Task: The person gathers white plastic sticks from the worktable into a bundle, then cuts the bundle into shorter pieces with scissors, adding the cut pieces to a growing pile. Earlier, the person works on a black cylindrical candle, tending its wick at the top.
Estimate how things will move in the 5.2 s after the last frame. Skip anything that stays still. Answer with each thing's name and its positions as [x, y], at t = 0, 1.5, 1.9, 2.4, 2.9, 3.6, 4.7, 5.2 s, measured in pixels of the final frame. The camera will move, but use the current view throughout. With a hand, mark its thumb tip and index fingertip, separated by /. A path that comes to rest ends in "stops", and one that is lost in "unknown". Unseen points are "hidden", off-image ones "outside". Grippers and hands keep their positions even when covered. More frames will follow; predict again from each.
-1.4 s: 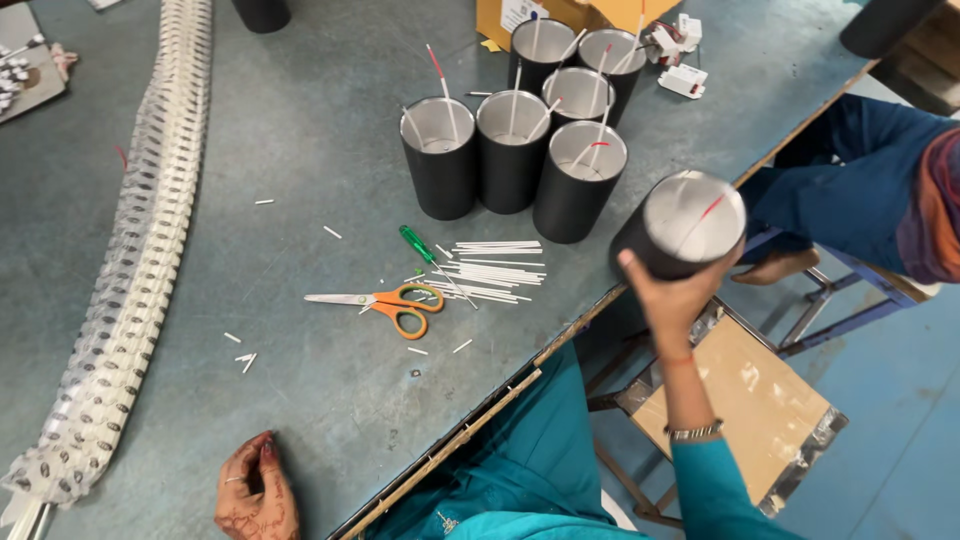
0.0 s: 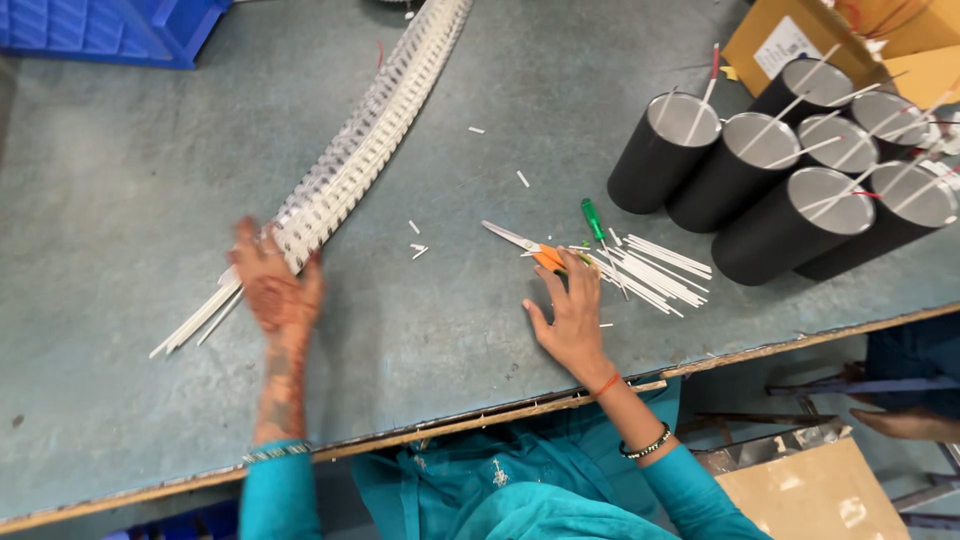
long printed plastic packet: [372, 127] [422, 69] [420, 86] [413, 91] [413, 83] [410, 89] [410, 85] [412, 97]
left hand: [326, 236]/[269, 200] [353, 236]/[319, 243] [361, 235]/[321, 251] [354, 240]/[313, 249] [352, 237]/[314, 249] [349, 243]/[311, 251] [347, 244]/[310, 252] [356, 245]/[316, 252]
right hand: [526, 304]/[538, 268] [536, 292]/[543, 268] [537, 294]/[545, 269] [530, 298]/[538, 273] [531, 297]/[539, 271] [528, 299]/[536, 274] [529, 298]/[535, 273] [546, 303]/[547, 283]

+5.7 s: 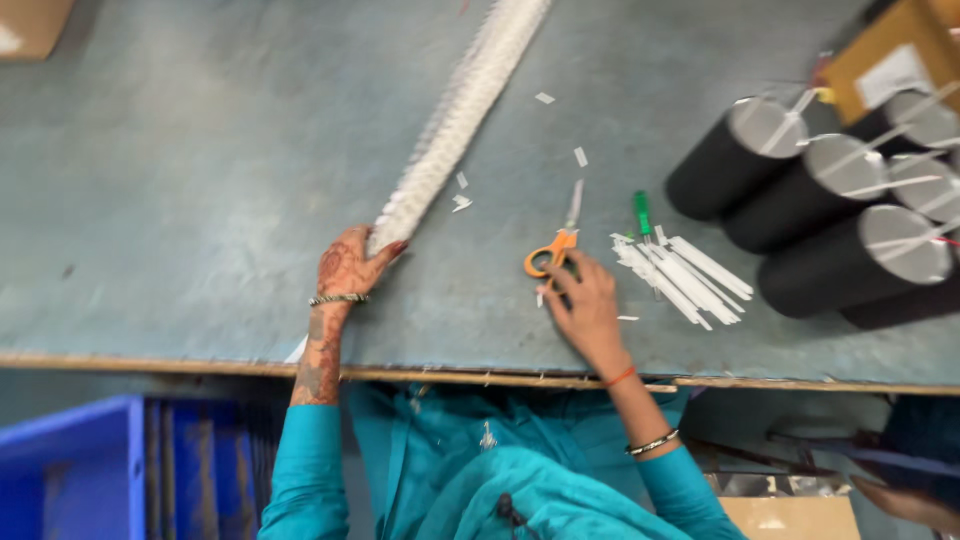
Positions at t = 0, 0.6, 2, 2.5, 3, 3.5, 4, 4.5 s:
orange-handled scissors: [562, 241] [501, 231] stops
long printed plastic packet: [462, 108] [449, 144] stops
bundle of long white plastic sticks: [298, 349] [360, 289] [402, 313] [431, 321] [413, 362] [405, 344] [435, 353] [430, 287]
left hand: [407, 229]/[378, 226] [364, 303]/[345, 306] [392, 388]/[414, 392] [433, 387]/[444, 398] [379, 467]/[397, 459] [343, 467]/[364, 451] [345, 462]/[366, 445] [429, 343]/[437, 359]
right hand: [541, 290]/[547, 266] [441, 301]/[435, 278] [562, 241]/[560, 224] [669, 273]/[676, 261] [442, 307]/[429, 277] [410, 198]/[362, 181] [755, 51]/[694, 39] unknown

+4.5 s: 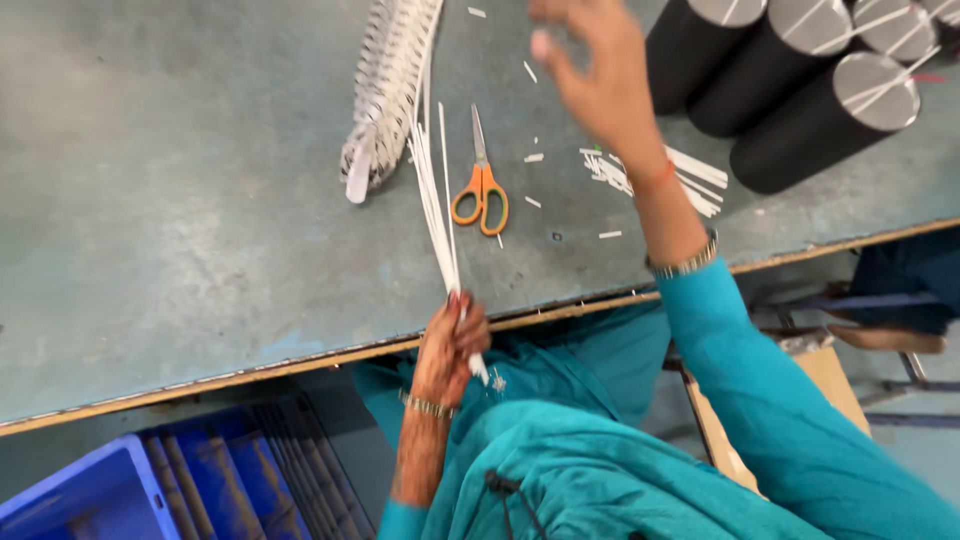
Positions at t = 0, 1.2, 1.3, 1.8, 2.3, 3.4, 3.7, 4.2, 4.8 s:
bundle of long white plastic sticks: [441, 240] [583, 138] [597, 121] [573, 118] [582, 139] [521, 165] stops
left hand: [455, 295]/[466, 308] [592, 250]/[603, 252] [592, 246]/[602, 248] [573, 218]/[569, 198] [559, 211]/[586, 214] [533, 214]/[547, 220] [533, 218]/[547, 224] [529, 216]/[544, 224] [538, 212]/[551, 218]

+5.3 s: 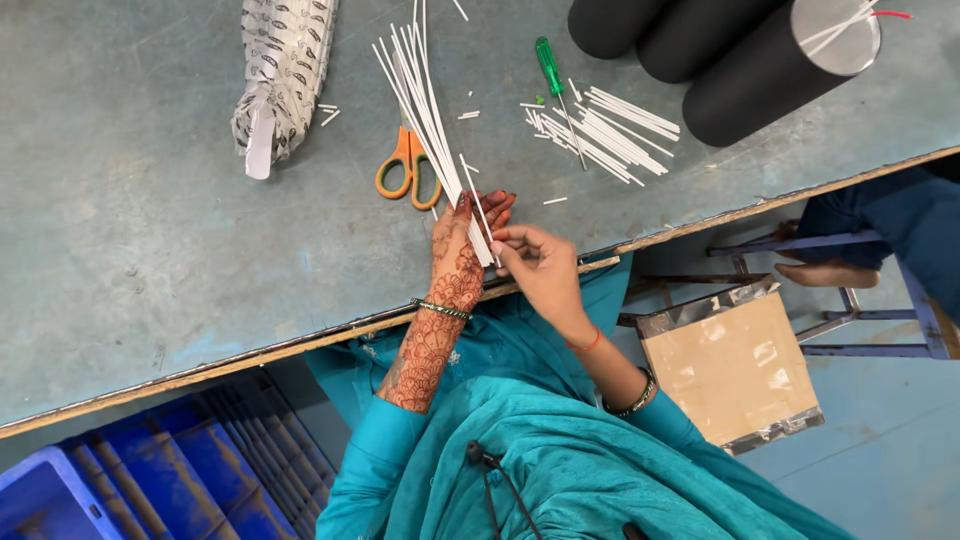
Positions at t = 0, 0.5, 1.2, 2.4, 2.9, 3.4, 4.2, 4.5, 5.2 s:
orange-handled scissors: [408, 143] [408, 143] [408, 143] [489, 184] [531, 268] [511, 286] [502, 289] [501, 287] [498, 276]
bundle of long white plastic sticks: [435, 143] [432, 144] [395, 150] [385, 227] [399, 218] [476, 212] [471, 214] [462, 214] [426, 207]
left hand: [462, 194]/[483, 190] [464, 197]/[480, 194] [417, 218]/[430, 219] [402, 298]/[420, 303] [414, 297]/[431, 303] [446, 315]/[455, 325] [432, 319]/[437, 329] [428, 316]/[426, 338] [416, 292]/[419, 314]
right hand: [495, 246]/[492, 237] [499, 263]/[498, 246] [492, 173]/[488, 166] [512, 220]/[524, 198] [552, 298]/[549, 307] [555, 328]/[551, 312] [544, 339]/[539, 317] [537, 335]/[539, 316] [525, 320]/[544, 312]

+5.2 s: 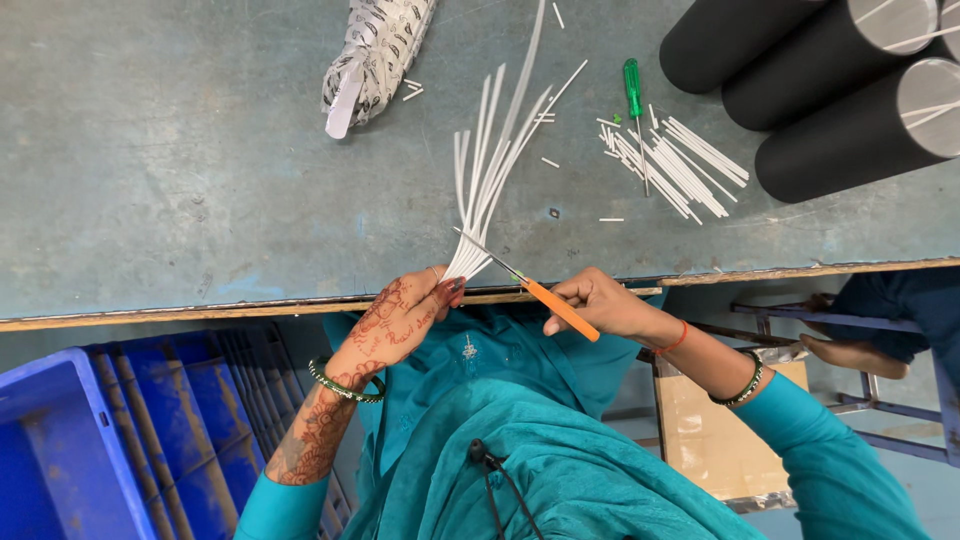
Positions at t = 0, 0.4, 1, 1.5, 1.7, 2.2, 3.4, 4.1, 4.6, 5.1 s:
bundle of long white plastic sticks: [482, 202] [526, 201] [514, 201] [543, 211] [538, 212] [526, 198] [550, 205] [532, 188] [549, 199] [538, 187]
left hand: [454, 281]/[450, 304] [471, 288]/[460, 313] [468, 287]/[457, 312] [477, 292]/[465, 320] [478, 291]/[465, 319] [472, 282]/[469, 306] [485, 281]/[468, 308] [463, 263]/[472, 276] [476, 268]/[477, 281] [483, 271]/[464, 295]

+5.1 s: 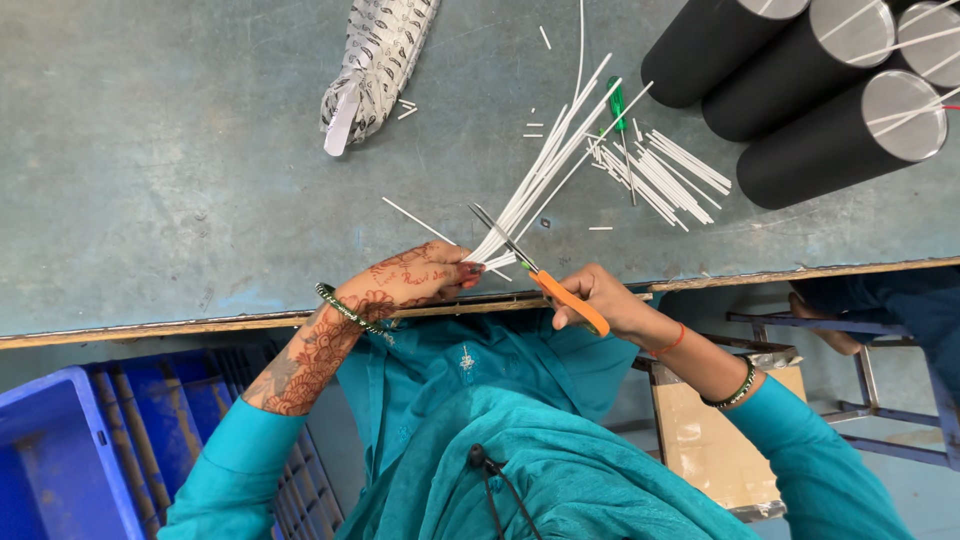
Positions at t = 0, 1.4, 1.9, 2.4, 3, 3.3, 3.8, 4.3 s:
bundle of long white plastic sticks: [531, 189] [507, 210] [543, 194] [538, 196] [548, 199] [540, 191] [530, 169] [550, 186]
left hand: [479, 270]/[461, 294] [482, 272]/[478, 286] [496, 276]/[474, 295] [490, 273]/[477, 290] [500, 281]/[476, 300] [497, 267]/[481, 287] [484, 237]/[478, 265] [481, 246]/[487, 243]
right hand: [553, 323]/[565, 318] [557, 321]/[567, 318] [573, 318]/[582, 317] [567, 323]/[577, 319] [567, 316]/[583, 319] [558, 314]/[574, 315] [547, 296]/[553, 306] [550, 302]/[558, 311]

